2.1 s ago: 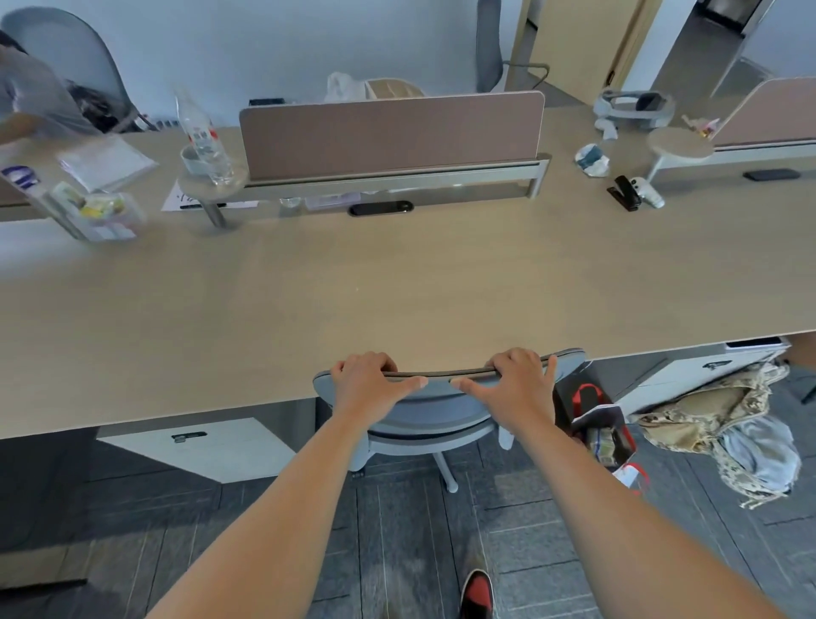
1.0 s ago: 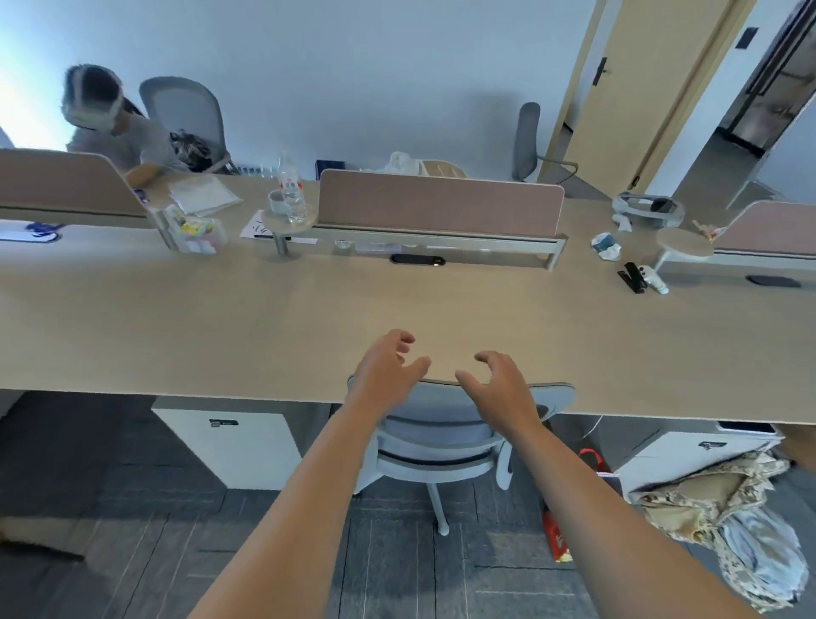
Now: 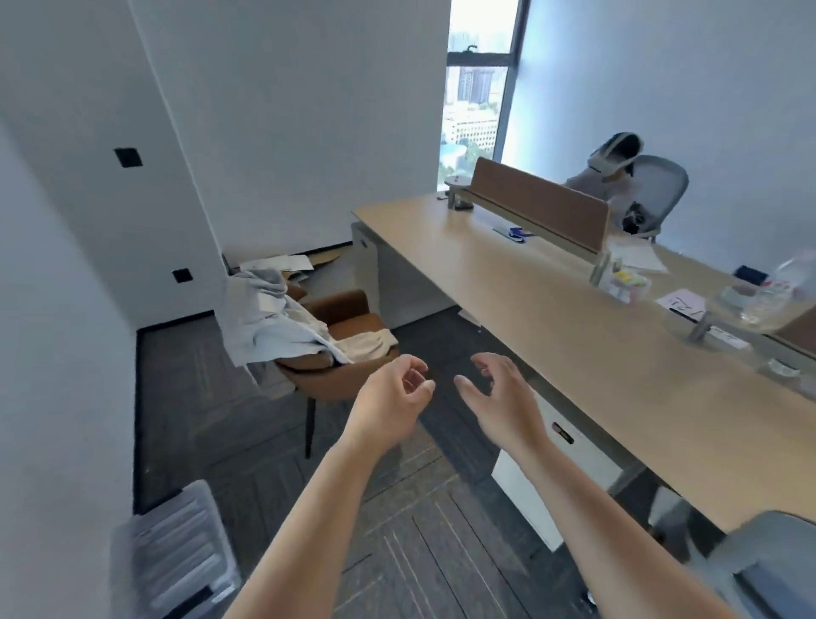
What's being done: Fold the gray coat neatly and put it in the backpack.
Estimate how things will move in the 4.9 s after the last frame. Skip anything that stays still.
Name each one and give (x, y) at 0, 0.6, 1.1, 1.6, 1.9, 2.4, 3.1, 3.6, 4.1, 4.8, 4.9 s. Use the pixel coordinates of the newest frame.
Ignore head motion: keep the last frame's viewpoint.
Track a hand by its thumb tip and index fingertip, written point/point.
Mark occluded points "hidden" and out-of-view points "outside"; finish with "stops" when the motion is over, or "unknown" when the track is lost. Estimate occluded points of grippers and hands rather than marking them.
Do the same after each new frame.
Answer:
light gray coat: (281, 325) (281, 325) (281, 325) (281, 325) (278, 331) (275, 319) (283, 252) (357, 237) (486, 195) (703, 302) (721, 307)
left hand: (433, 376)/(428, 365) (256, 306)/(254, 303) (230, 279)/(226, 279) (224, 276)/(222, 276) (237, 280)/(231, 274) (235, 265)/(232, 267) (272, 169)/(272, 164) (359, 104)/(365, 97) (479, 44)/(487, 39) (746, 123)/(742, 136) (778, 115)/(784, 121)
right hand: (458, 374)/(471, 353) (294, 292)/(305, 285) (264, 265)/(271, 265) (251, 274)/(258, 273) (260, 278)/(281, 266) (267, 254)/(267, 260) (297, 200)/(296, 192) (368, 167)/(371, 162) (512, 112)/(516, 114) (812, 149)/(807, 143) outside

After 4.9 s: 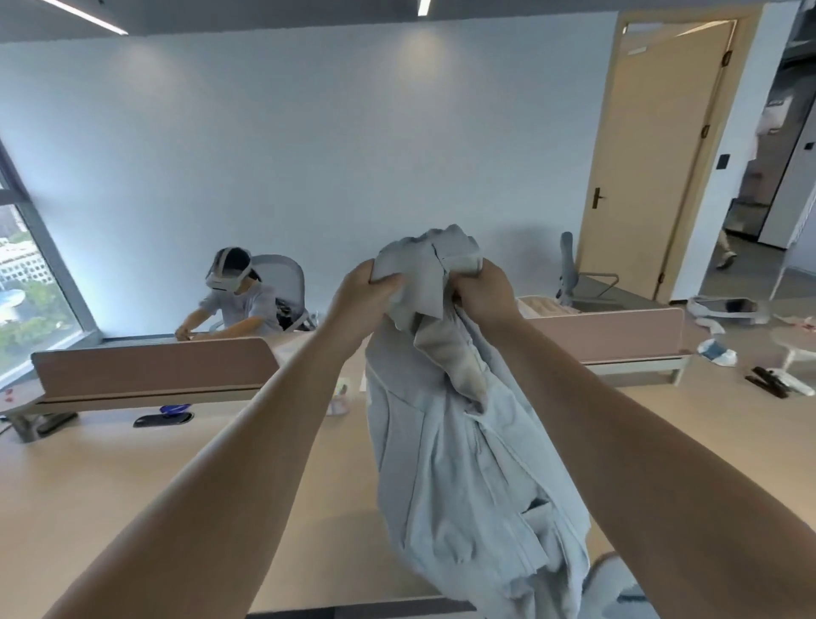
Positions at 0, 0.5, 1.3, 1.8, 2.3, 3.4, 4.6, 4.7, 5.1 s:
light gray coat: (465, 440) (483, 431) (476, 438) (506, 440) (529, 432) (522, 426) (552, 425) (555, 431) (557, 450)
left hand: (406, 277)/(406, 275) (476, 287)/(482, 283) (502, 289)/(497, 289) (489, 322)/(489, 324) (520, 302)/(528, 303) (509, 311)/(514, 318) (572, 310)/(573, 315) (585, 324)/(582, 327) (588, 356)/(596, 348)
right hand: (463, 289)/(461, 288) (498, 325)/(510, 331) (515, 352)/(512, 363) (613, 328)/(596, 326) (640, 333)/(630, 336) (613, 326)/(599, 341) (645, 312)/(644, 320) (652, 334)/(651, 342) (625, 369)/(624, 370)

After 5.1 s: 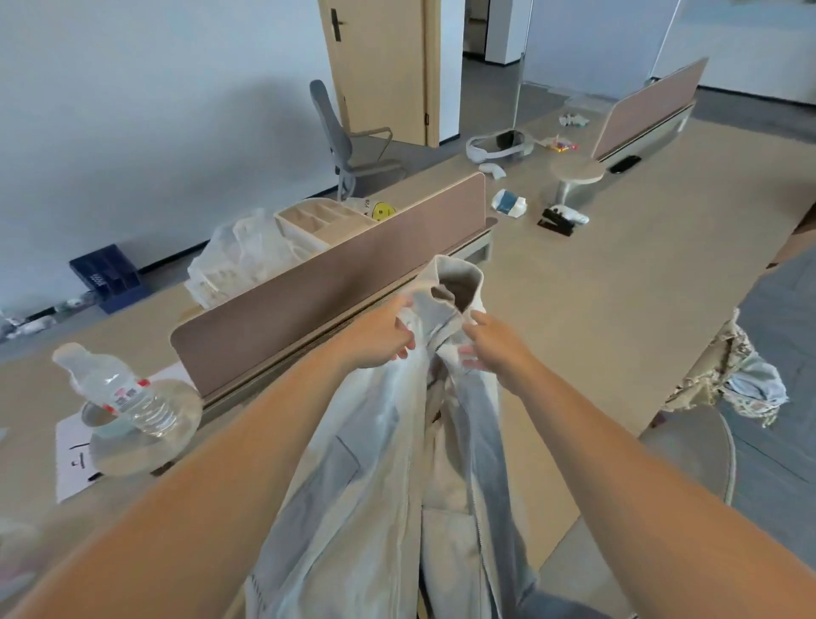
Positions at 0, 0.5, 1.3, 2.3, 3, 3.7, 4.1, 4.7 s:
light gray coat: (408, 466) (389, 543) (358, 565) (361, 535) (341, 570) (368, 533) (356, 547) (331, 602)
left hand: (407, 333)/(413, 304) (332, 514)/(345, 494) (303, 596)/(307, 578) (274, 556)/(279, 545) (286, 615)/outside (252, 535)/(255, 515) (243, 548)/(226, 545) (267, 591)/(253, 607)
right hand: (463, 324)/(458, 318) (474, 488)/(466, 487) (400, 585)/(404, 570) (378, 575)/(371, 565) (387, 590)/(392, 578) (295, 499)/(323, 468) (323, 523)/(326, 515) (311, 549)/(313, 541)

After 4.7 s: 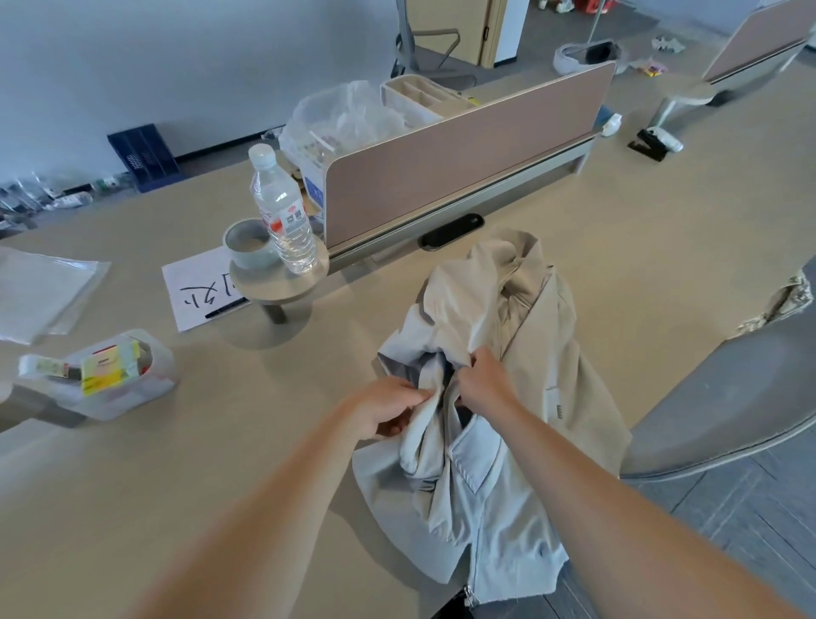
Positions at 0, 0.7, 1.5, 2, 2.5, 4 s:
light gray coat: (491, 408) (382, 421) (367, 459) (392, 554) (341, 523) (263, 516)
left hand: (430, 396)/(419, 406) (240, 392)/(228, 400) (209, 489)/(207, 516) (248, 547)/(248, 560) (209, 514)/(207, 521) (130, 378)/(109, 396)
right hand: (468, 369)/(466, 365) (386, 368)/(387, 348) (396, 350)/(390, 347) (338, 415)/(333, 437) (283, 487)/(273, 485) (297, 405)/(282, 411)

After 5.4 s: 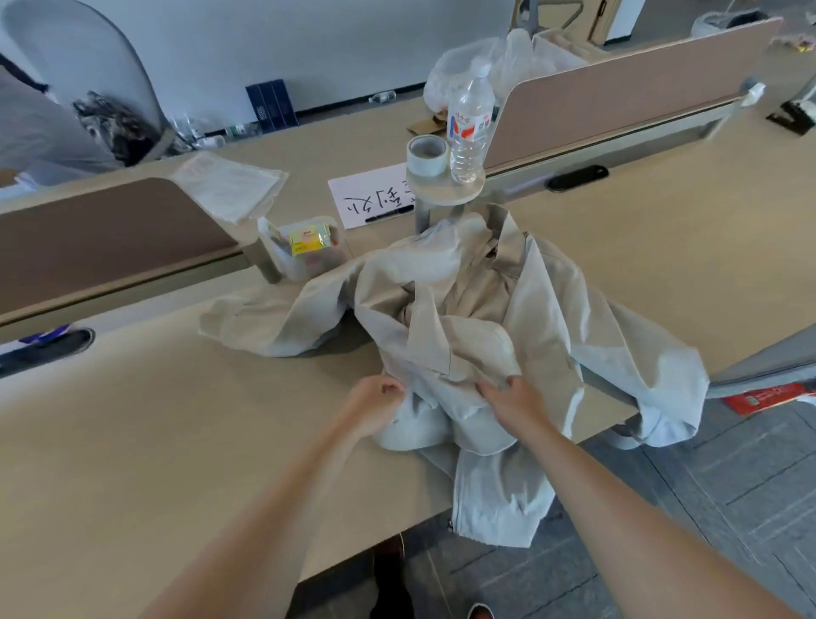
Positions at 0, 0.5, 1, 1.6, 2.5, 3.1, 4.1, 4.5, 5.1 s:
light gray coat: (491, 351) (497, 363) (491, 374) (413, 398) (460, 358) (432, 339) (505, 304) (507, 311) (495, 349)
left hand: (392, 399)/(396, 408) (390, 439)/(408, 415) (347, 377)/(352, 384) (300, 416)/(311, 410) (460, 305)/(471, 312) (465, 282)/(472, 287) (506, 223)/(508, 230) (509, 259)/(514, 266) (480, 378)/(487, 390)
right hand: (471, 374)/(502, 379) (445, 438)/(472, 399) (466, 352)/(461, 367) (342, 443)/(345, 456) (510, 295)/(503, 297) (484, 305)/(466, 295) (566, 181)/(561, 181) (549, 228)/(545, 215) (540, 359)/(531, 352)

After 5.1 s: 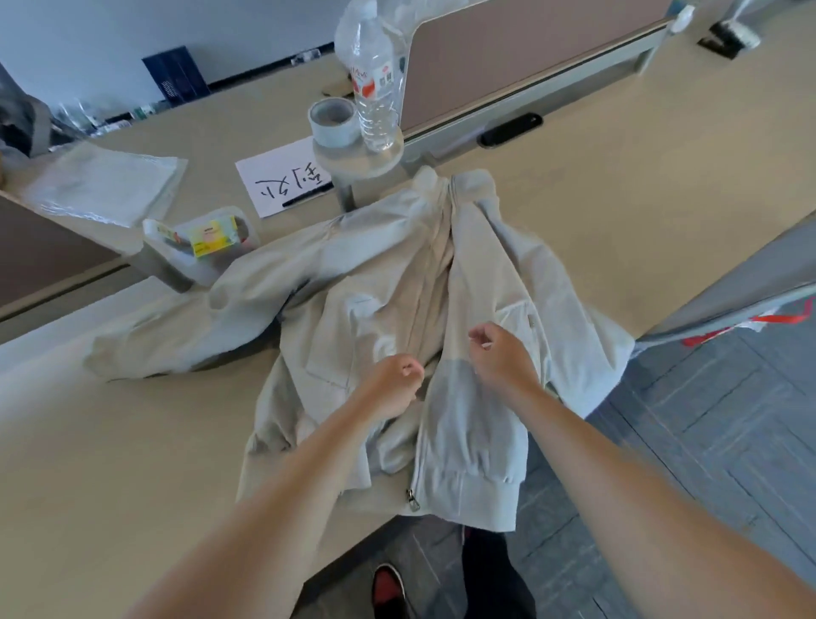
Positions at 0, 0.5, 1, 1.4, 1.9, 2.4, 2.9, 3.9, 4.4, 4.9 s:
light gray coat: (427, 338) (422, 346) (414, 360) (405, 356) (387, 357) (387, 373) (393, 357) (386, 362) (383, 370) (384, 379)
left hand: (414, 373)/(424, 384) (423, 439)/(441, 437) (401, 433)/(409, 422) (289, 434)/(312, 416) (285, 460)/(303, 440) (267, 473)/(279, 470) (268, 446)/(270, 420) (246, 462)/(244, 440) (222, 437)/(240, 420) (225, 462)/(224, 461)
right hand: (475, 341)/(467, 334) (458, 438)/(444, 421) (407, 453)/(426, 424) (359, 461)/(360, 466) (339, 441)/(336, 435) (411, 435)/(399, 435) (391, 467)/(383, 467) (382, 473)/(372, 489) (379, 454)/(375, 462) (363, 487)/(368, 498)

